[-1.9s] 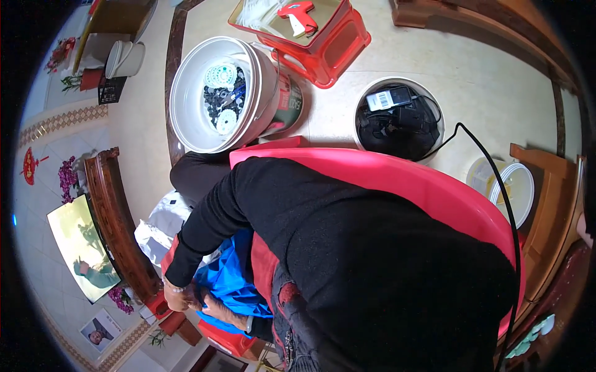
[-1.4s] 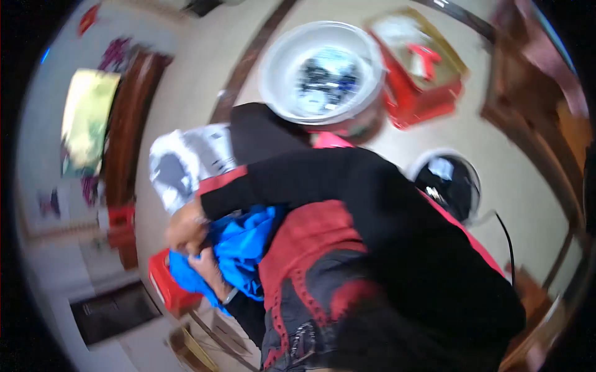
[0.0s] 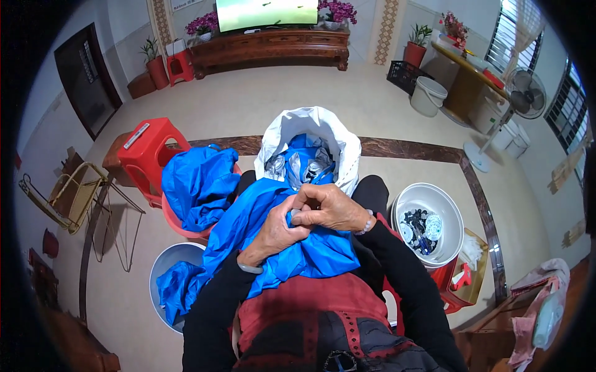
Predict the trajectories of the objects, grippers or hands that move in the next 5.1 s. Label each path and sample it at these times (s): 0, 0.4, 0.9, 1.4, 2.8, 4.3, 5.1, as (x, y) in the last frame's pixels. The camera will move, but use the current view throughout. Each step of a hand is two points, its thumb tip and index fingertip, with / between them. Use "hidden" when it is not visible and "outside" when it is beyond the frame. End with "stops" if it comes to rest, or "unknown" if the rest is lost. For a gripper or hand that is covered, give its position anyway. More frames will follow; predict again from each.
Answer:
left hand: (306, 228)/(309, 203) (309, 226)/(310, 204) (307, 229)/(310, 201) (307, 228)/(308, 200) (309, 228)/(311, 200) (316, 223)/(317, 193) (316, 225)/(314, 192)
right hand: (296, 219)/(294, 210) (298, 218)/(295, 209) (295, 217)/(293, 209) (295, 219)/(294, 210) (295, 220)/(300, 210) (297, 206)/(302, 204) (303, 215)/(302, 206)

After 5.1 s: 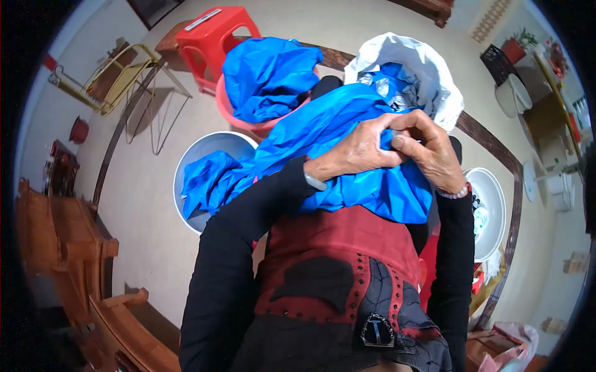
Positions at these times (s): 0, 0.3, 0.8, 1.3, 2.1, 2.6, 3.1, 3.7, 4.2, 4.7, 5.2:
blue umbrella with silver lining: (345, 149) (328, 146) (345, 139) (187, 146) (231, 165) stops
blue umbrella with silver lining: hidden hidden hidden hidden hidden (392, 109) (396, 98) (437, 64) (376, 117) (382, 127) (371, 103)
large white bag: (405, 76) (405, 76) (405, 76) (405, 76) (399, 98) (394, 103) (396, 97) (401, 115) (450, 79) stops
left hand: (398, 158)/(408, 123) (383, 154)/(372, 107) (358, 140)/(344, 122) (181, 117)/(169, 109) (372, 143)/(379, 137) (371, 182)/(366, 182) (376, 171)/(371, 171) (370, 159)/(371, 151) (330, 114)/(341, 95) (343, 162)/(360, 137) (339, 121)/(338, 98)
right hand: (394, 141)/(394, 132) (401, 130)/(400, 120) (413, 115)/(408, 106) (436, 110)/(432, 111) (411, 144)/(417, 136) (377, 105)/(386, 103) (400, 90)/(403, 94) (488, 103)/(484, 103) (393, 169)/(394, 159) (419, 156)/(418, 146) (462, 91)/(468, 66)

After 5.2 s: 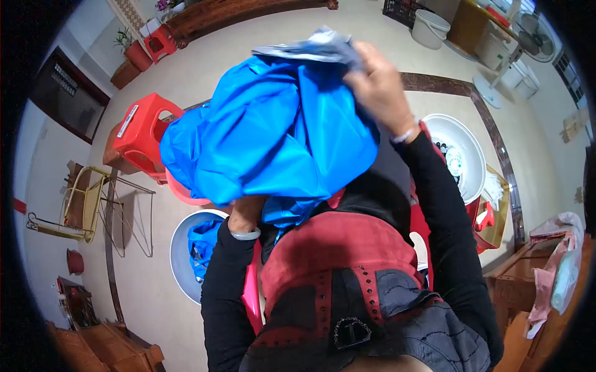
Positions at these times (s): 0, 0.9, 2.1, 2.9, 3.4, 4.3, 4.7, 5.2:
blue umbrella with silver lining: (284, 130) (306, 183) (301, 165) (304, 159) (295, 154) (307, 164) stops
left hand: (273, 157)/(263, 137) (300, 209)/(290, 154) (275, 180)/(273, 163) (240, 144)/(267, 130) (221, 139)/(250, 125) (301, 146)/(298, 119) (284, 140)/(296, 123) (303, 159)/(302, 131)
right hand: (350, 68)/(341, 41) (367, 176)/(349, 169) (330, 125)/(323, 127) (346, 142)/(340, 111) (358, 134)/(355, 95) (313, 102)/(308, 101) (309, 108)/(302, 114) (315, 100)/(310, 106)

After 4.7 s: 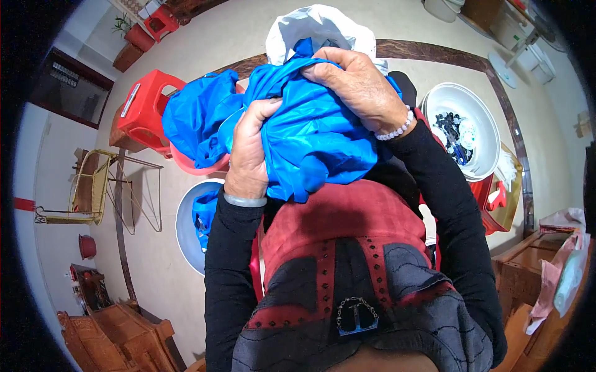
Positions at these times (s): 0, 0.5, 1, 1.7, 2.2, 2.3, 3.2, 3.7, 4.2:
left hand: (282, 101)/(297, 84) (304, 121)/(303, 93) (304, 101)/(308, 84) (297, 101)/(290, 80) (304, 112)/(294, 81) (303, 113)/(294, 82) (293, 117)/(305, 103) (290, 110)/(304, 99) (288, 122)/(280, 104)
right hand: (308, 68)/(302, 75) (315, 60)/(310, 66) (310, 84)/(304, 78) (301, 77)/(300, 75) (303, 77)/(302, 68) (304, 78)/(303, 69) (294, 98)/(288, 94) (295, 96)/(294, 93) (323, 97)/(322, 86)

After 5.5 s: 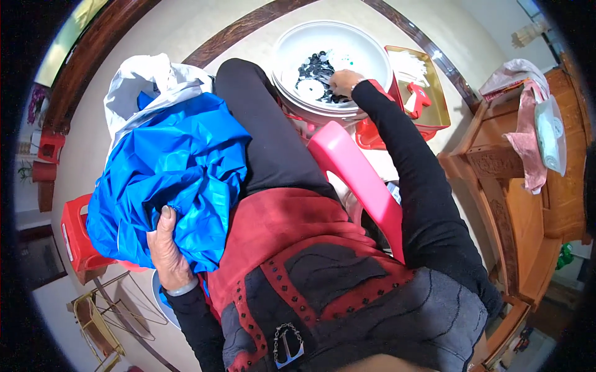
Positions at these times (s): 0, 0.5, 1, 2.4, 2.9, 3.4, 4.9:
blue umbrella with silver lining: (177, 177) (162, 201) (153, 214) (156, 215) (147, 226) (157, 222) (158, 221)
small metal piece: hidden (182, 178) (185, 202) hidden hidden hidden hidden
left hand: (165, 208)/(161, 193) (166, 202)/(160, 179) (167, 207)/(153, 178) (179, 216)/(169, 211) (162, 232)/(150, 227) (176, 238)/(169, 229) (181, 226)/(168, 226)
right hand: (334, 88)/(334, 85) (193, 165)/(186, 163) (190, 200)/(185, 194) (184, 237)/(166, 229) (177, 245)/(159, 233) (167, 220)/(171, 215) (169, 208)/(180, 210)

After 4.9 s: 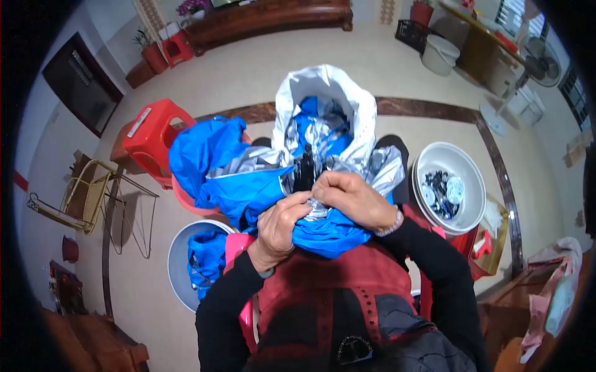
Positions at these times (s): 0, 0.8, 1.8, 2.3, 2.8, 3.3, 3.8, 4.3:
blue umbrella with silver lining: (298, 193) (311, 195) (333, 184) (325, 190) stops
white perforated disc: (454, 187) (454, 187) (454, 187) (448, 179) (443, 183) (439, 186) (439, 187) (448, 173)
left hand: (310, 213)/(310, 205) (331, 223)/(336, 217) (335, 220)/(338, 209) (326, 223)/(329, 211) (326, 226)/(328, 213) (326, 226)/(328, 213) (333, 226)/(334, 212) (333, 226)/(334, 212)
right hand: (317, 194)/(319, 202) (295, 185)/(288, 174) (443, 162)/(442, 165) (451, 179)/(452, 177) (433, 201)/(432, 197) (455, 183)/(456, 185) (443, 195)/(445, 184) (452, 174)/(450, 174)

